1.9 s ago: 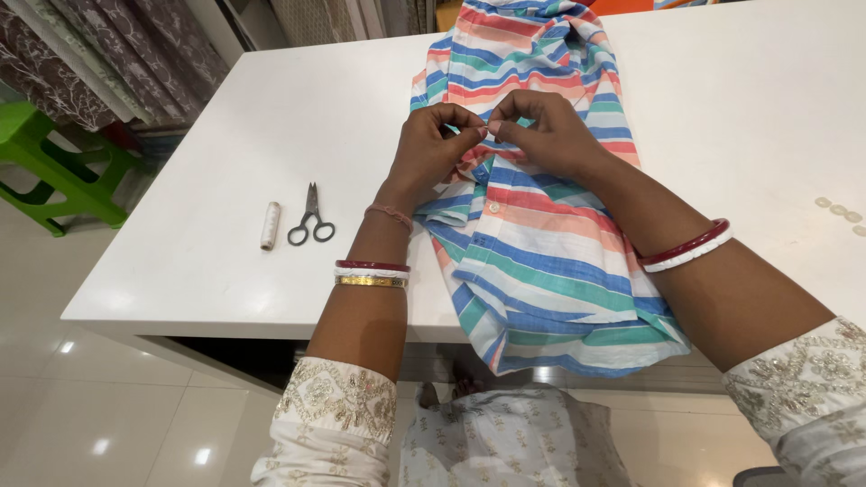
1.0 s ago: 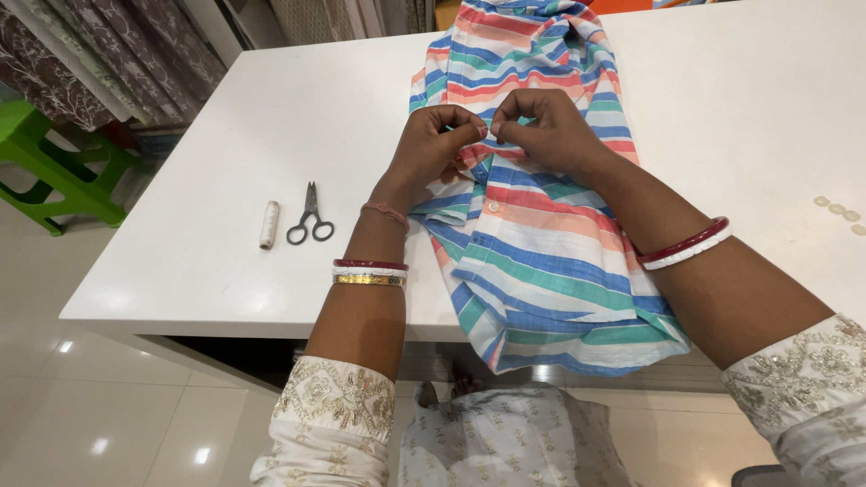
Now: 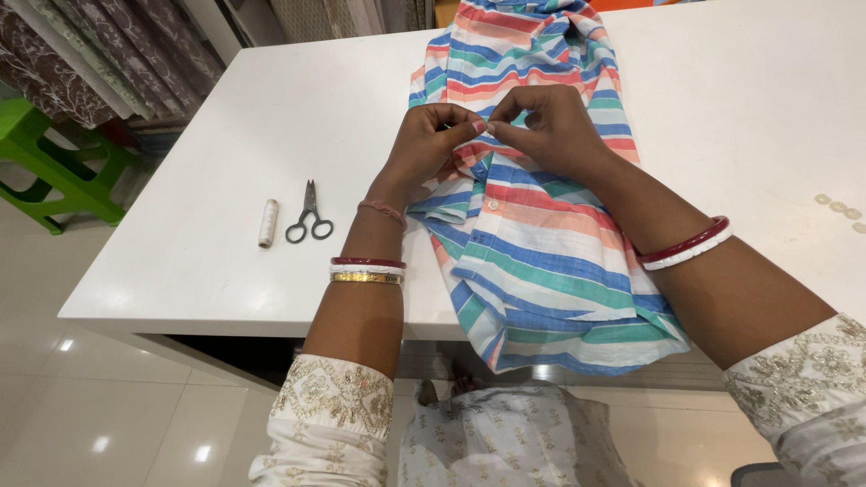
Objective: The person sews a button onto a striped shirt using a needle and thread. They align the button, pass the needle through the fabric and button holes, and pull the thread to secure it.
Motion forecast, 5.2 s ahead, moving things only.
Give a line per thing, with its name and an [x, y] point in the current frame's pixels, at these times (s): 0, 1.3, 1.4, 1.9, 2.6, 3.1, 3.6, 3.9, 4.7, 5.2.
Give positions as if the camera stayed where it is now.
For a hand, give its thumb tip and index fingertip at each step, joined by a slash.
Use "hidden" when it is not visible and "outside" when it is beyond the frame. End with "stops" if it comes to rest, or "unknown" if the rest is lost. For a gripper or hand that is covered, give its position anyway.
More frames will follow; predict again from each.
right hand: [492, 130]/[495, 126] [501, 102]/[500, 121] [502, 103]/[501, 120] [504, 95]/[497, 113] [505, 111]/[502, 124] [510, 105]/[509, 127] [506, 133]/[508, 102] [487, 156]/[507, 126] [496, 130]/[503, 118] [503, 122]/[505, 119]

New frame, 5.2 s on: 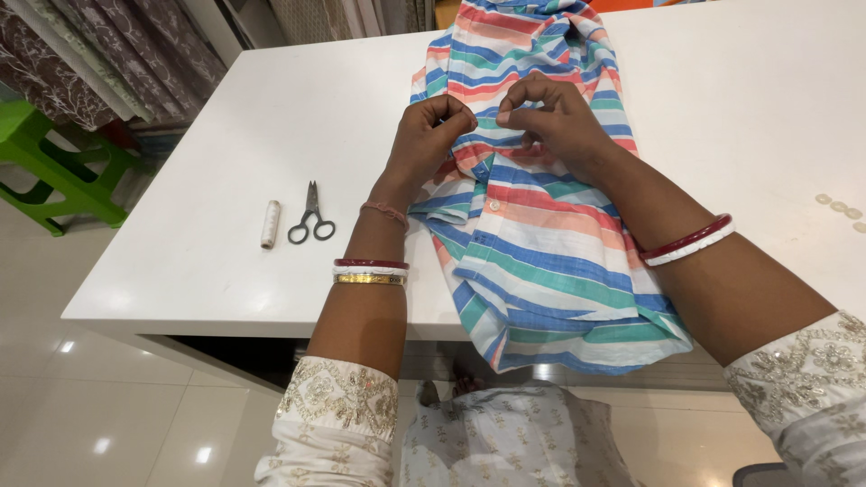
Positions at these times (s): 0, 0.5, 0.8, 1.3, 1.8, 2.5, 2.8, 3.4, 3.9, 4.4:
left hand: [469, 117]/[471, 128] [481, 129]/[481, 105] [479, 116]/[488, 119] [484, 120]/[488, 122] [483, 120]/[490, 128] [483, 109]/[484, 137] [484, 126]/[487, 140] [483, 121]/[485, 132] stops

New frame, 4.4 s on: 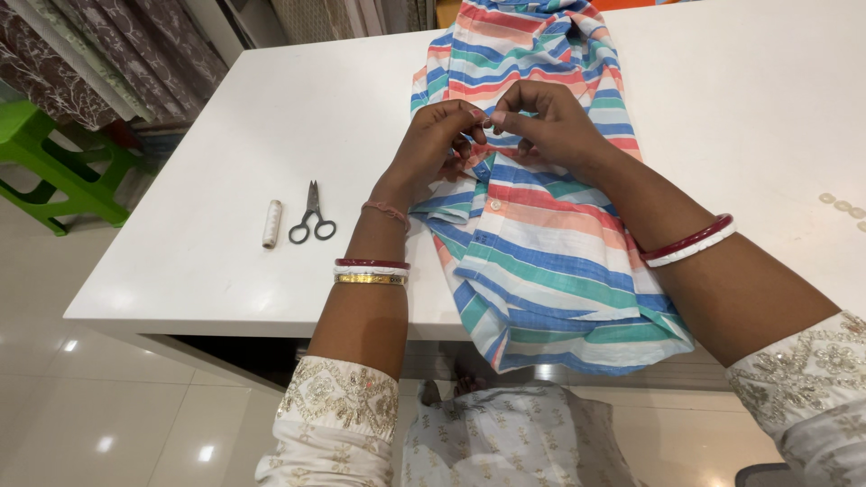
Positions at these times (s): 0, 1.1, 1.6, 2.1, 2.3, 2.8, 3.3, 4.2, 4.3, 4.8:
left hand: [473, 111]/[484, 127] [475, 109]/[482, 124] [472, 110]/[480, 126] [476, 111]/[482, 126] [476, 109]/[480, 125] [479, 109]/[481, 128] [456, 105]/[473, 111] [486, 123]/[479, 137] [486, 120]/[484, 135] [476, 117]/[484, 132]
right hand: [494, 118]/[499, 120] [488, 137]/[494, 126] [504, 122]/[502, 132] [498, 130]/[500, 134] [504, 125]/[504, 131] [499, 132]/[498, 135] stops

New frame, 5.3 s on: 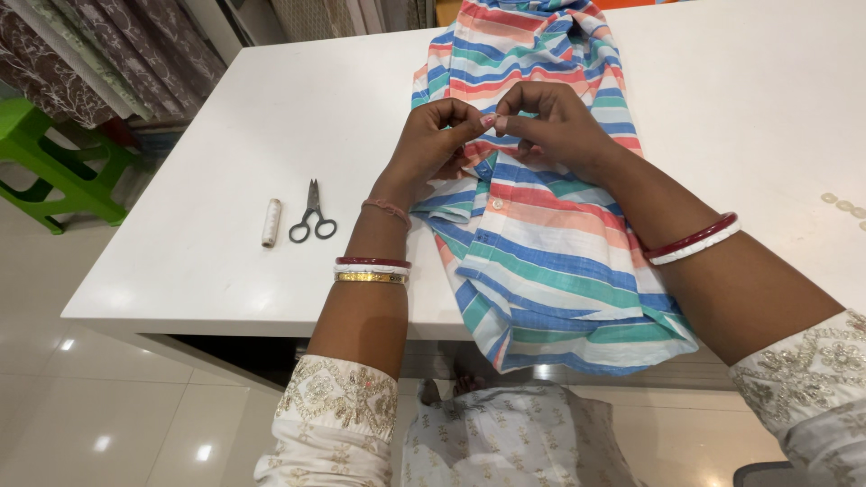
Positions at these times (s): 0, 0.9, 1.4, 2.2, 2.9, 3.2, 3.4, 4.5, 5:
left hand: [485, 119]/[479, 128] [485, 115]/[484, 127] [484, 123]/[488, 128] [481, 118]/[488, 126] [480, 119]/[487, 129] [466, 111]/[484, 126] [482, 123]/[487, 129] [485, 126]/[485, 128] [469, 113]/[481, 130]

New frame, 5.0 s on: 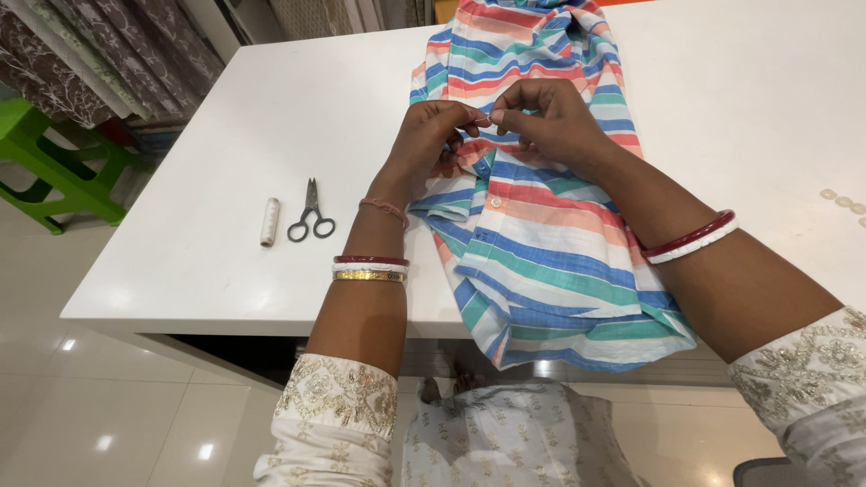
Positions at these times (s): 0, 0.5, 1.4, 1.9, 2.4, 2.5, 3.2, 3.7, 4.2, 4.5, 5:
left hand: [468, 111]/[480, 129] [476, 119]/[482, 127] [478, 119]/[482, 128] [467, 115]/[480, 128] [477, 122]/[479, 130] [480, 120]/[480, 132] [482, 117]/[483, 129] [479, 115]/[484, 125] [478, 118]/[481, 130] [470, 114]/[481, 126] [483, 124]/[484, 123]
right hand: [496, 117]/[495, 117] [495, 117]/[496, 116] [493, 118]/[496, 117] [494, 119]/[499, 117] [491, 121]/[496, 120] [491, 119]/[496, 118] [498, 120]/[491, 120] [490, 135]/[494, 126] [495, 124]/[494, 127] stops

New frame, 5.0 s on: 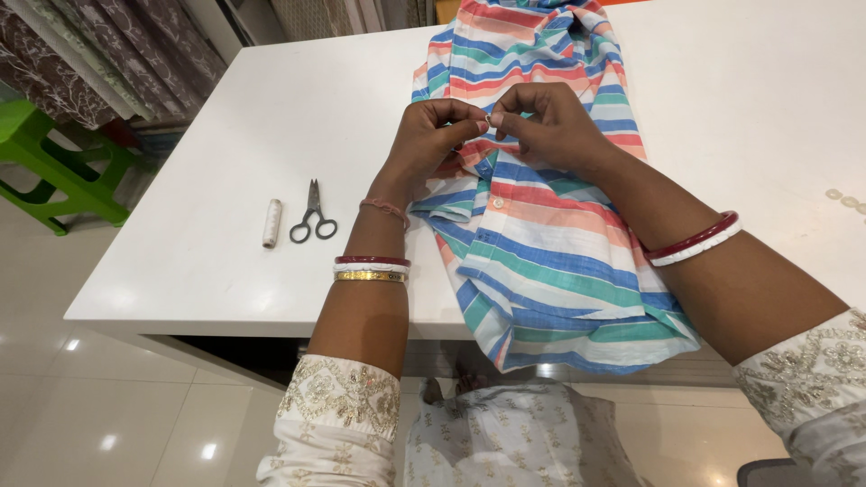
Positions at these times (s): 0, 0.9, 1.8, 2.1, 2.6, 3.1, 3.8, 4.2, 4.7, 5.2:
left hand: [483, 124]/[484, 123] [495, 123]/[492, 121] [495, 116]/[495, 114] [491, 115]/[496, 113] [487, 107]/[494, 118] [482, 109]/[486, 117] [477, 96]/[487, 121] [486, 114]/[484, 121] stops
right hand: [494, 120]/[495, 124] [501, 113]/[505, 138] [505, 109]/[507, 131] [505, 110]/[508, 135] [507, 108]/[505, 128] [508, 113]/[507, 125] [507, 113]/[508, 122] [518, 106]/[506, 114] [504, 110]/[505, 115] [505, 100]/[498, 120]

